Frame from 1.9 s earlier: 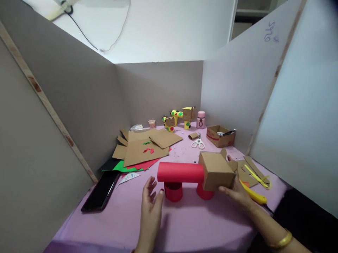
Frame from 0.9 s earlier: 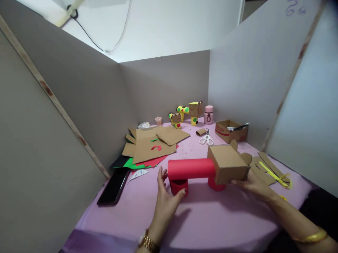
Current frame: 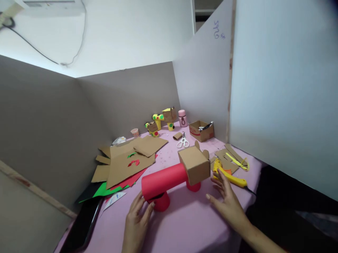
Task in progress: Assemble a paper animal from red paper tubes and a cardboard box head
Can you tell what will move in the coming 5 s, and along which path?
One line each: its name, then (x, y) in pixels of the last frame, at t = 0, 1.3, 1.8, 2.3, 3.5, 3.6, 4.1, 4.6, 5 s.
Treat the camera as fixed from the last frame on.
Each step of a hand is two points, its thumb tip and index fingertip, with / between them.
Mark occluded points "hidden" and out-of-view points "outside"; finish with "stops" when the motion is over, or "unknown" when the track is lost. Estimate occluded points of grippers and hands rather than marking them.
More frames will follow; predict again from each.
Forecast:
red tube paper animal with cardboard box head: (178, 174) (178, 174) (178, 174) (178, 174) (182, 181) (183, 181) (181, 182) (178, 179) (180, 177)
short red paper tube: (161, 202) (157, 204) (158, 207) (155, 212) (162, 219) (162, 219) (161, 219) (162, 211) (164, 210)
left hand: (152, 202)/(151, 192) (149, 203)/(154, 192) (159, 210)/(154, 191) (158, 214)/(153, 194) (166, 224)/(157, 192) (166, 224)/(158, 192) (147, 201)/(150, 189) (160, 202)/(160, 186) (162, 199)/(162, 189)

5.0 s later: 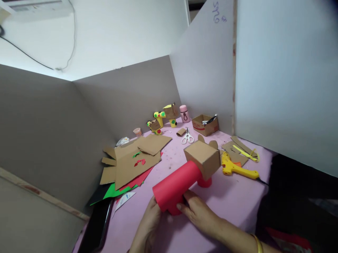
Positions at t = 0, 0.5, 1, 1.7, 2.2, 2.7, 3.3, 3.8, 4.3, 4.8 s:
red tube paper animal with cardboard box head: (189, 173) (190, 173) (189, 173) (188, 175) (187, 175) (188, 184) (187, 187) (188, 184) (188, 177) (189, 173)
short red paper tube: (175, 207) (175, 208) (175, 208) (178, 214) (178, 214) (178, 214) (178, 214) (178, 214) (179, 209) (178, 207)
left hand: (173, 196)/(172, 186) (172, 193)/(173, 194) (174, 193)/(175, 186) stops
right hand: (179, 204)/(174, 197) (181, 205)/(177, 198) (173, 217)/(172, 193) (213, 180)/(224, 160) (203, 175)/(219, 154) (182, 216)/(165, 188) (184, 203)/(159, 192) (196, 222)/(187, 209) (190, 224)/(184, 196) (189, 235)/(181, 199)

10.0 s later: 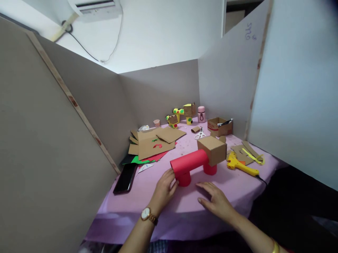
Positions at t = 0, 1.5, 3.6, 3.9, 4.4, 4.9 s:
red tube paper animal with cardboard box head: (199, 158) (198, 155) (198, 149) stops
yellow hot glue gun: (239, 166) (237, 158) (202, 159) stops
left hand: (178, 181)/(183, 173) (181, 173)/(186, 168) (177, 146)/(183, 147) (178, 147)/(181, 149) stops
right hand: (199, 197)/(196, 186) (238, 164)/(236, 158) (204, 166)/(197, 170) (203, 167)/(200, 176) (202, 169)/(200, 180) (202, 169)/(199, 176)

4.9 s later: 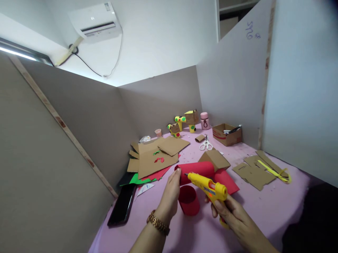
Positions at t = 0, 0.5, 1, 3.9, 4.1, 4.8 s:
yellow hot glue gun: (211, 188) (215, 187) (220, 185) (218, 189) (219, 189) (227, 192)
right hand: (214, 200)/(210, 207) (218, 198)/(211, 201) (222, 195)/(217, 199) (221, 200)/(214, 204) (223, 199)/(216, 204) (231, 203)/(220, 207)

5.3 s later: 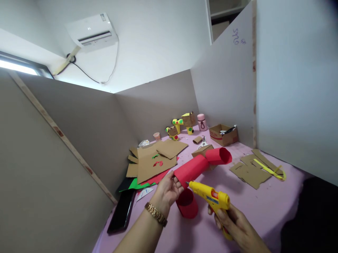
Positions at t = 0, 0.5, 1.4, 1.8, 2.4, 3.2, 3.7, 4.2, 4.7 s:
red tube paper animal with cardboard box head: (202, 162) (204, 165) (202, 165) (204, 165) (207, 170) (207, 171) (204, 169) (204, 169) (201, 161)
yellow hot glue gun: (212, 197) (211, 194) (220, 192) (217, 183) (205, 185) (224, 196) (257, 192) (248, 181) (238, 184)
left hand: (177, 167)/(182, 169) (177, 171)/(186, 170) (175, 171)/(183, 171) (176, 173)/(183, 173) (178, 171)/(185, 173) (178, 169)/(182, 172) (178, 171)/(178, 173) (176, 170)/(175, 173) (176, 156)/(176, 159)
right hand: (217, 208)/(210, 214) (215, 205)/(211, 211) (223, 203)/(217, 209) (220, 192)/(214, 197) (209, 196)/(207, 199) (227, 207)/(223, 210) (257, 204)/(249, 202) (249, 184)/(246, 174) (219, 164)/(219, 160)

